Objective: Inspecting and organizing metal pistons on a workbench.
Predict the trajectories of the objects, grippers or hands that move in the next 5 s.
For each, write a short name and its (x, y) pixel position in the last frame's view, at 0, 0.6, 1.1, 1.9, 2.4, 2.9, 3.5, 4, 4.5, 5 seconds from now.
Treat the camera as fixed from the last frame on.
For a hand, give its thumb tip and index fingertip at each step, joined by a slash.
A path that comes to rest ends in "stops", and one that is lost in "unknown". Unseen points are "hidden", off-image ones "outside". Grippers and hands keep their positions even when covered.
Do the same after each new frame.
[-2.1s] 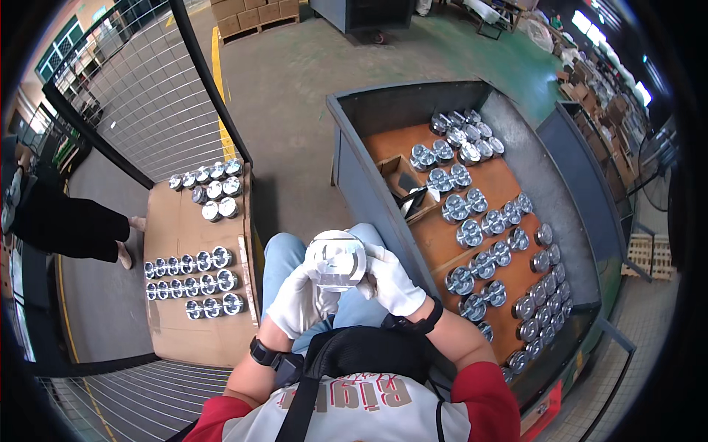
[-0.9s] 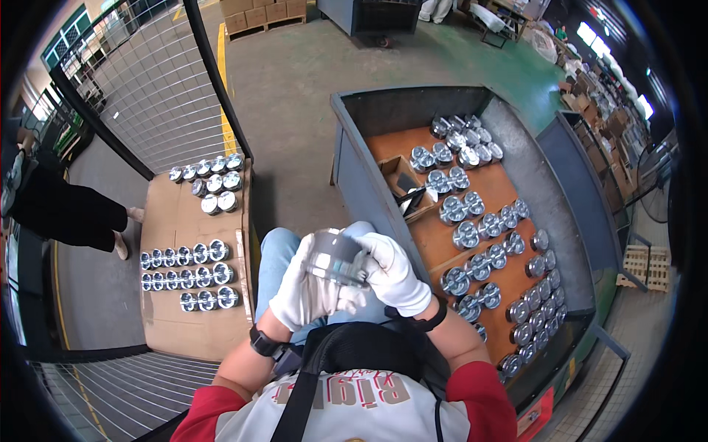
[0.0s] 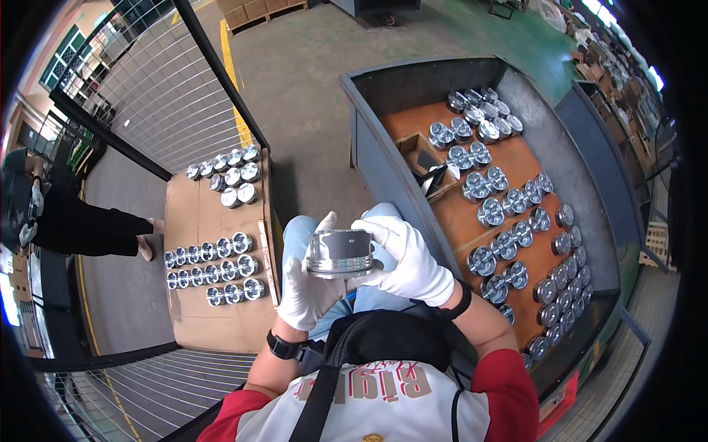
silver metal piston: (338, 253) (341, 258) (340, 258) (340, 250) (337, 250) (335, 256) (319, 271) (334, 262) (374, 243) (405, 220)
left hand: (279, 253)/(335, 219) (360, 304)/(311, 220) (360, 290)/(303, 220) (284, 255)/(344, 222) (364, 289)/(302, 214) (350, 303)/(303, 220) (321, 301)/(299, 220) (337, 302)/(301, 217) (348, 301)/(318, 216) (319, 272)/(324, 242)
right hand: (358, 275)/(359, 228) (358, 274)/(361, 213) (358, 278)/(357, 236) (354, 274)/(357, 217) (365, 262)/(360, 218) (363, 267)/(357, 231) (348, 313)/(348, 240) (347, 303)/(351, 227) (383, 254)/(368, 213) (424, 210)/(394, 198)

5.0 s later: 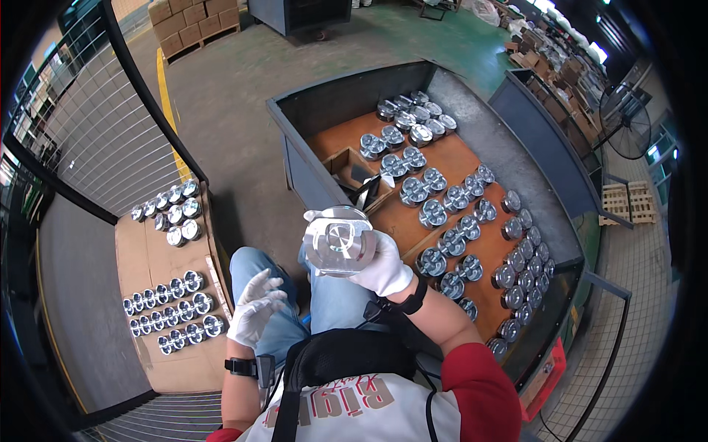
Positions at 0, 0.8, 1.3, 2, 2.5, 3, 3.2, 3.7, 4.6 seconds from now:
silver metal piston: (340, 240) (326, 249) (323, 251) (315, 261) (312, 265) (310, 269) (311, 269) (311, 269) (311, 275)
left hand: (268, 302)/(268, 272) (253, 298)/(258, 280) stops
right hand: (357, 227)/(326, 219) (334, 253)/(322, 219) (331, 254)/(316, 227) (319, 262)/(307, 237) (314, 264)/(303, 239) (313, 268)/(299, 246) (312, 267)/(298, 246) (313, 268)/(296, 248) (311, 275)/(299, 253)

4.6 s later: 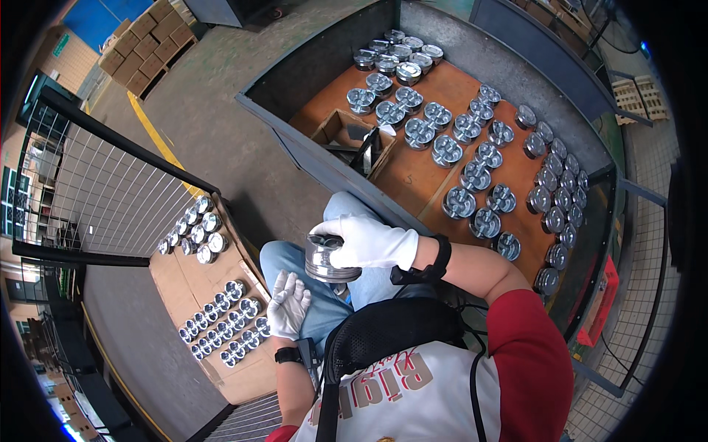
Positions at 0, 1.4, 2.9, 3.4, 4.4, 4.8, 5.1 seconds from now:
silver metal piston: (331, 257) (340, 221) (431, 164) (540, 203) (521, 223) stops
silver metal piston: (539, 200) (539, 200) (539, 200) (539, 202) (540, 204) (513, 210) (456, 220)
left hand: (283, 293)/(284, 272) (285, 293)/(285, 271) (282, 293)/(284, 269) (283, 290)/(286, 266) (283, 288)/(285, 270) (291, 286)/(294, 267) (295, 277)/(301, 259)
right hand: (330, 258)/(313, 238) (349, 198)/(318, 204) (457, 155)/(426, 149) (535, 211)/(542, 198) (528, 201)/(548, 197) (524, 200)/(547, 180) (509, 143)/(510, 129)

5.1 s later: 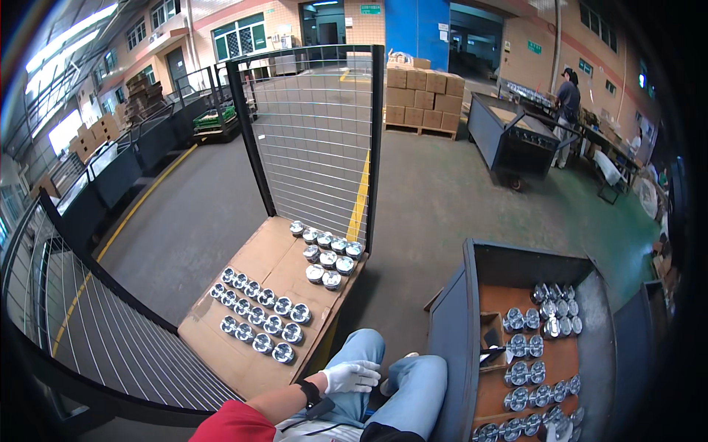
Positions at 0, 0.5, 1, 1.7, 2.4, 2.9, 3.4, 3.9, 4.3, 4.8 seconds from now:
silver metal piston: outside (416, 361) (403, 375) (412, 375) (417, 385) (437, 372) (429, 374) stops
left hand: (364, 368)/(377, 364) (397, 345)/(412, 347) (391, 357)/(407, 363) (388, 339)/(422, 356) (413, 403)/(441, 369) (393, 363)/(402, 349) (389, 362)/(400, 351) (386, 363)/(397, 354) stops
right hand: (553, 425)/(562, 418) (400, 375)/(440, 335) (426, 383)/(424, 370) (411, 394)/(420, 386) (416, 389)/(408, 381) (440, 378)/(438, 362) (435, 381)/(434, 363) stops

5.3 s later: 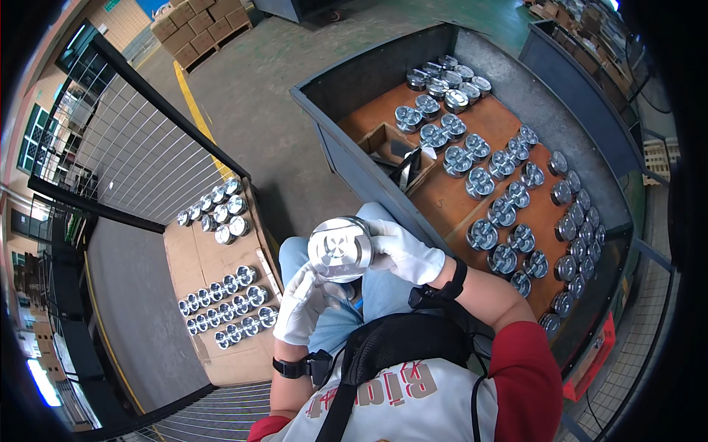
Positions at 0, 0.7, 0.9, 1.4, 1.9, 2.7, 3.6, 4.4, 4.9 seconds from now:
silver metal piston: (340, 249) (332, 277) (331, 280) (320, 270) (322, 273) (329, 273) (322, 264) (325, 273) (323, 273)
left hand: (307, 278)/(324, 266) (324, 299)/(335, 242) (318, 298)/(332, 241) (322, 299)/(296, 240) (343, 314)/(283, 243) (275, 282)/(327, 238) (293, 288)/(293, 238) (351, 307)/(274, 248) (318, 311)/(315, 256)
right hand: (363, 244)/(342, 230) (362, 271)/(340, 261) (362, 272)/(336, 260) (345, 288)/(330, 240) (351, 281)/(332, 241) (350, 294)/(340, 256) (346, 283)/(336, 239) (349, 285)/(343, 254) (349, 285)/(338, 271)

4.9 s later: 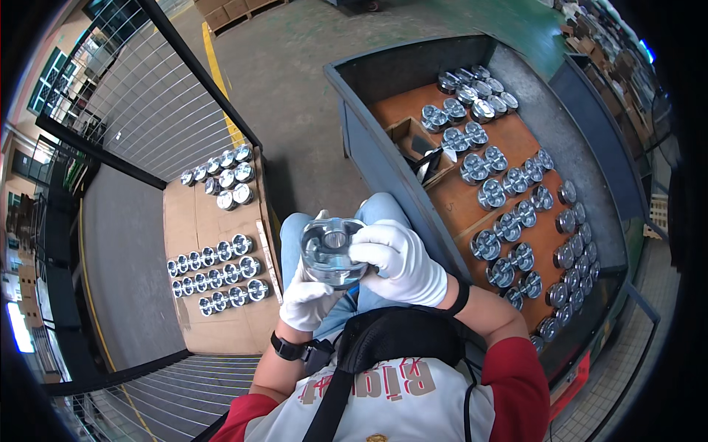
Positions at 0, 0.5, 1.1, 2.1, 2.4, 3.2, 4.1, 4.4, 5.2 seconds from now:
silver metal piston: (333, 252) (310, 274) (312, 267) (521, 186) (552, 229) (539, 233) stops
silver metal piston: (564, 257) (564, 257) (564, 257) (564, 257) (564, 257) (562, 257) (575, 240) (528, 206) (322, 251)
left hand: (324, 290)/(327, 233) (288, 277)/(301, 226) (288, 289)/(306, 219) (345, 259)/(347, 230) (309, 266)/(310, 253) (307, 250)/(308, 244) (319, 248)/(320, 240) (365, 239)/(360, 206) (291, 217)/(347, 199)
right hand: (359, 268)/(354, 250) (348, 306)/(342, 253) (346, 297)/(339, 247) (513, 210)/(515, 199) (541, 226)/(541, 230) (558, 255)/(567, 263) (584, 244)/(576, 236) (553, 199)/(524, 181) (362, 237)/(365, 203)

